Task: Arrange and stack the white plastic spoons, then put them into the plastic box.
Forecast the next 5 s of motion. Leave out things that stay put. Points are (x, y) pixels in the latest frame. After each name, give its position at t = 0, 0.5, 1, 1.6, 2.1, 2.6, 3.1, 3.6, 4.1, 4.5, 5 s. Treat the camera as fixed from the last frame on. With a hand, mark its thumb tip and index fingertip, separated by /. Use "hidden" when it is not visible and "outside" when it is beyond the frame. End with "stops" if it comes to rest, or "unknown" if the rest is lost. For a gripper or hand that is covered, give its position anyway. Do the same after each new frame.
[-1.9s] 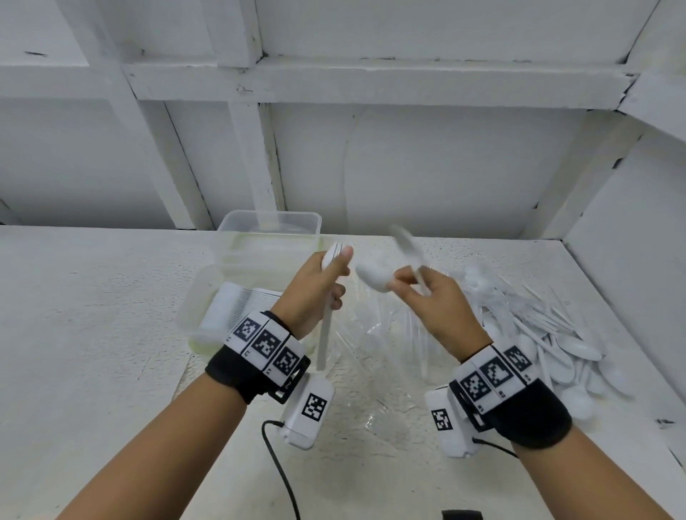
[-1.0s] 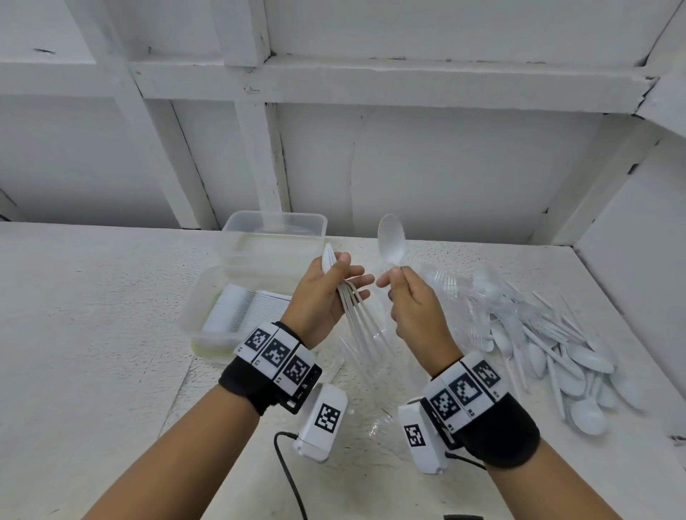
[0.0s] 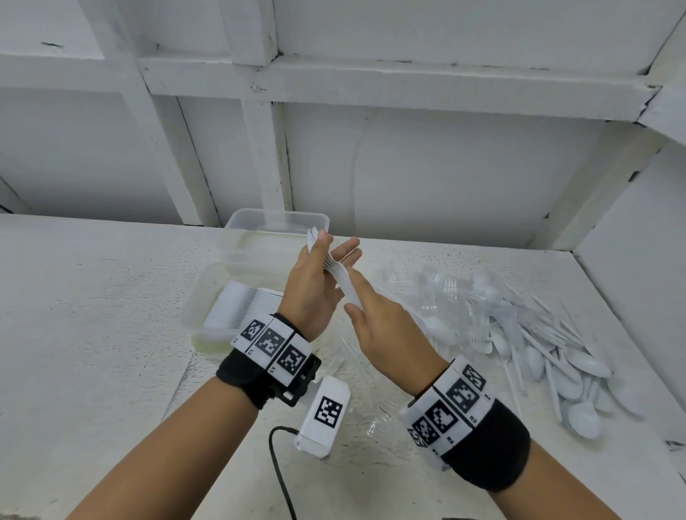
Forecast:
stack of white plastic spoons: (338, 273) (351, 262) (337, 276) (259, 294) (239, 326) (236, 329) (253, 329) stops
stack of white plastic spoons: hidden hidden hidden hidden hidden hidden hidden hidden (426, 308) (408, 259) (429, 287)
left hand: (325, 231)/(339, 236) (353, 270)/(377, 276) (333, 279)/(333, 300) (251, 263)/(253, 264) (201, 279)/(203, 284) (203, 278)/(204, 285) (208, 245)/(212, 238) (416, 307)/(424, 300) (426, 305)/(418, 310) (412, 261)/(408, 270) (428, 290)/(419, 302)
right hand: (342, 302)/(340, 257) (358, 293)/(358, 275) (354, 279)/(354, 258) (288, 300)/(294, 292) (268, 324)/(272, 317) (259, 318)/(271, 325) (290, 275)/(285, 283) (471, 321)/(458, 321) (528, 329)/(516, 335) (497, 363)/(506, 369) (559, 352)/(552, 358)

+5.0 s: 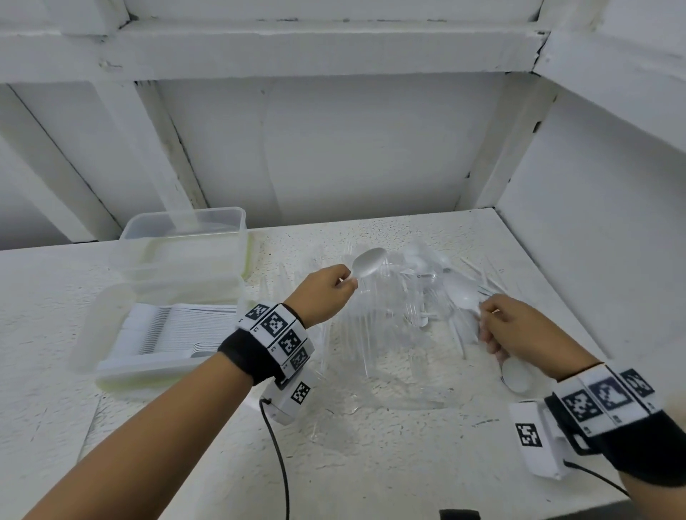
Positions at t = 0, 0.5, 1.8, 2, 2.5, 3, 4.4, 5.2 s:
stack of white plastic spoons: (355, 272) (374, 281) (419, 345) (420, 343) (429, 339) (403, 333) (288, 277) (312, 275)
bunch of white plastic spoons: (477, 306) (454, 329) (458, 328) (486, 303) (473, 304) (448, 303) (455, 274) (432, 258)
left hand: (355, 276)/(346, 290) (375, 285)/(367, 298) (410, 335)/(407, 326) (410, 330)/(407, 324) (421, 328)/(425, 314) (397, 323)/(393, 323) (289, 244)/(295, 253) (327, 273)/(333, 280)
right hand: (484, 314)/(478, 322) (452, 334)/(464, 344) (466, 339)/(465, 343) (481, 312)/(476, 320) (468, 306)/(454, 302) (443, 307)/(445, 324) (461, 281)/(464, 289) (432, 274)/(445, 275)

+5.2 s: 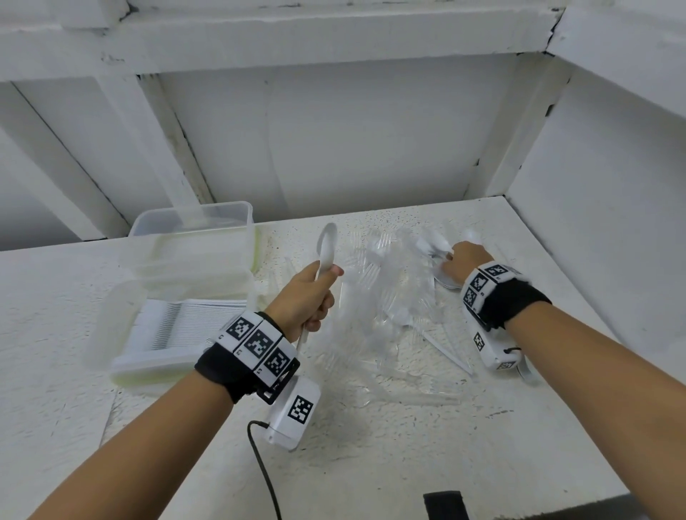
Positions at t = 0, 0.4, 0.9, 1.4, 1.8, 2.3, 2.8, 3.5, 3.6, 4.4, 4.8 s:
stack of white plastic spoons: (322, 268) (332, 273) (350, 267) (441, 233) (446, 256) (437, 255) (336, 249) (258, 244) (260, 247) (262, 288) (269, 289)
bunch of white plastic spoons: (442, 249) (442, 264) (455, 225) (504, 249) (507, 241) (496, 233) (374, 255) (308, 245) (312, 244) (313, 225) (324, 227)
left hand: (337, 266)/(342, 273) (342, 276)/(352, 285) (357, 271)/(367, 283) (430, 236)/(422, 246) (434, 277)/(425, 264) (428, 254)/(425, 254) (337, 261)/(339, 252) (244, 251)/(255, 261) (249, 255)/(256, 264) (258, 267)/(292, 286) (266, 280)/(289, 287)
right hand: (443, 265)/(455, 266) (446, 275)/(455, 284) (449, 236)/(444, 234) (502, 250)/(491, 244) (495, 241)/(498, 245) (484, 236)/(485, 239) (356, 266)/(356, 270) (268, 236)/(289, 249) (276, 236)/(290, 251) (293, 244)/(304, 248) (307, 235)/(320, 222)

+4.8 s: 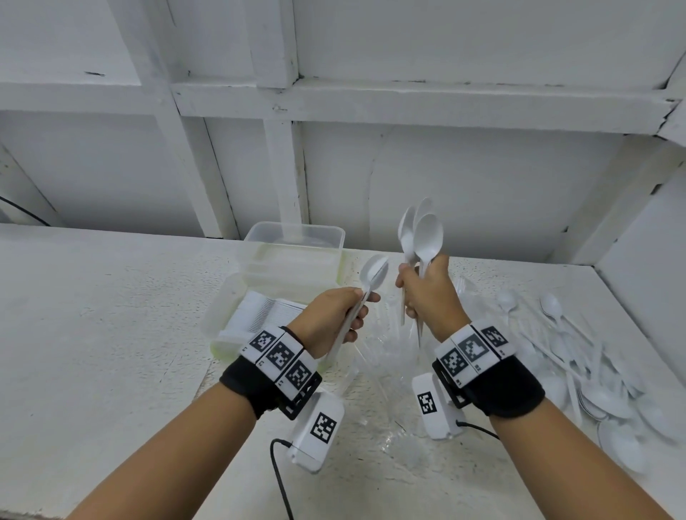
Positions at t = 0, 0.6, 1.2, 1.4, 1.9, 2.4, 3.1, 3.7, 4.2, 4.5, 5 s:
stack of white plastic spoons: (361, 300) (362, 290) (368, 293) (364, 286) (356, 284) (359, 297) (347, 287) (342, 286) (338, 285) (324, 273) (295, 288)
bunch of white plastic spoons: (418, 257) (405, 272) (398, 279) (397, 279) (406, 262) (370, 259) (361, 278) (367, 259) hidden hidden hidden
left hand: (360, 292)/(379, 302) (367, 282)/(383, 287) (374, 279)/(385, 285) (372, 278)/(381, 284) (359, 274)/(376, 277) (362, 281)/(374, 285) (347, 277)/(364, 282) (345, 277)/(355, 280) (339, 275)/(352, 276) (321, 273)/(324, 288) (290, 283)/(293, 264)
right hand: (402, 261)/(414, 252) (389, 278)/(384, 285) (372, 286)/(367, 290) (375, 288)/(375, 288) (396, 268)/(390, 278) (365, 262)/(367, 270) (354, 275)/(351, 277) (368, 251)/(362, 256) (360, 242)/(329, 251) (338, 253)/(349, 241) (295, 288)/(296, 280)

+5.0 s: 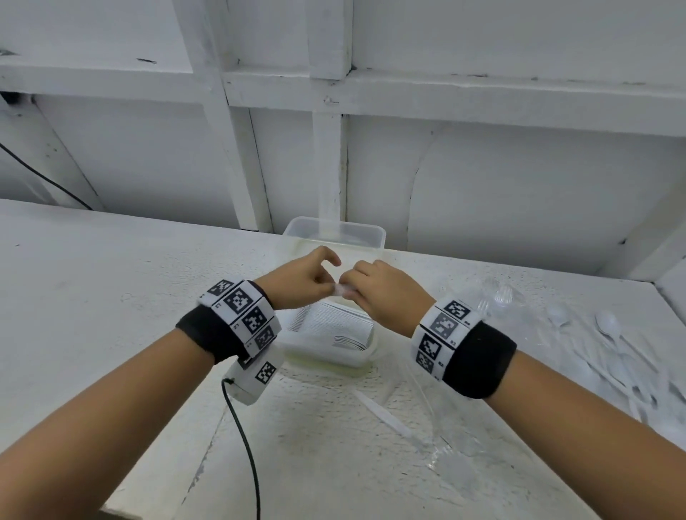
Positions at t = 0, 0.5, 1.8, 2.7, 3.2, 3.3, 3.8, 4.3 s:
stack of white plastic spoons: (339, 288) (300, 322) (304, 337) stops
bunch of white plastic spoons: hidden hidden hidden (623, 326) (617, 325) (616, 325) (620, 302) (622, 308)
left hand: (337, 284)/(339, 264) (261, 279)/(266, 271) (260, 280)/(266, 273) (547, 306)/(547, 304) (551, 333)/(547, 323) (549, 333)/(538, 329) (564, 329)/(549, 325) (568, 343)/(555, 340)
right hand: (342, 290)/(341, 281) (322, 321)/(324, 317) (321, 321)/(316, 328) (614, 344)/(597, 346) (619, 327)/(638, 346) (609, 331)/(636, 343) (618, 308)/(627, 331) (618, 319)/(629, 333)

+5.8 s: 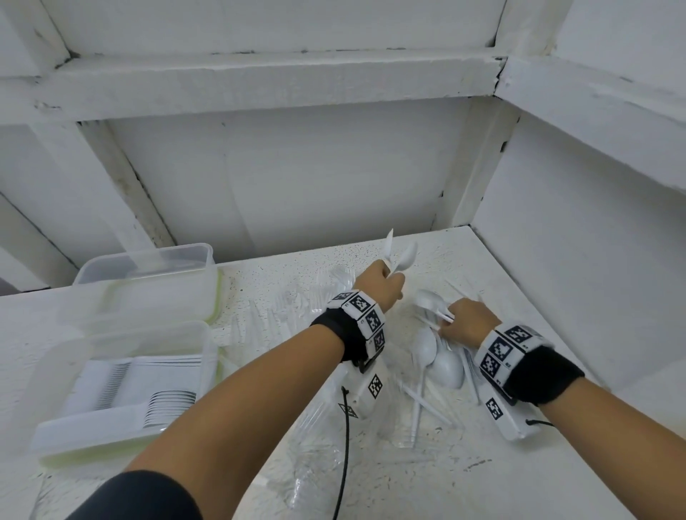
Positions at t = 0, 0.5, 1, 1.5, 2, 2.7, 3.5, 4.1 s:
small bunch of white plastic spoons: (393, 264) (429, 313) (390, 273) (338, 302) (284, 297) (250, 308) (266, 334) (260, 332)
bunch of white plastic spoons: (439, 309) (475, 265) (450, 244) (396, 278) (326, 297) (293, 285) stops
left hand: (397, 274)/(391, 279) (421, 339)/(412, 338) (393, 275)/(376, 294) (339, 315)/(331, 332) (303, 294)/(289, 321) (261, 306)/(253, 304) (256, 320)/(281, 327) (252, 323)/(270, 330)
right hand: (439, 327)/(450, 331) (467, 261)/(465, 265) (437, 251)/(451, 277) (388, 291)/(390, 308) (316, 309)/(328, 323) (277, 274)/(271, 297) (274, 290)/(279, 300) (279, 284)/(289, 301)

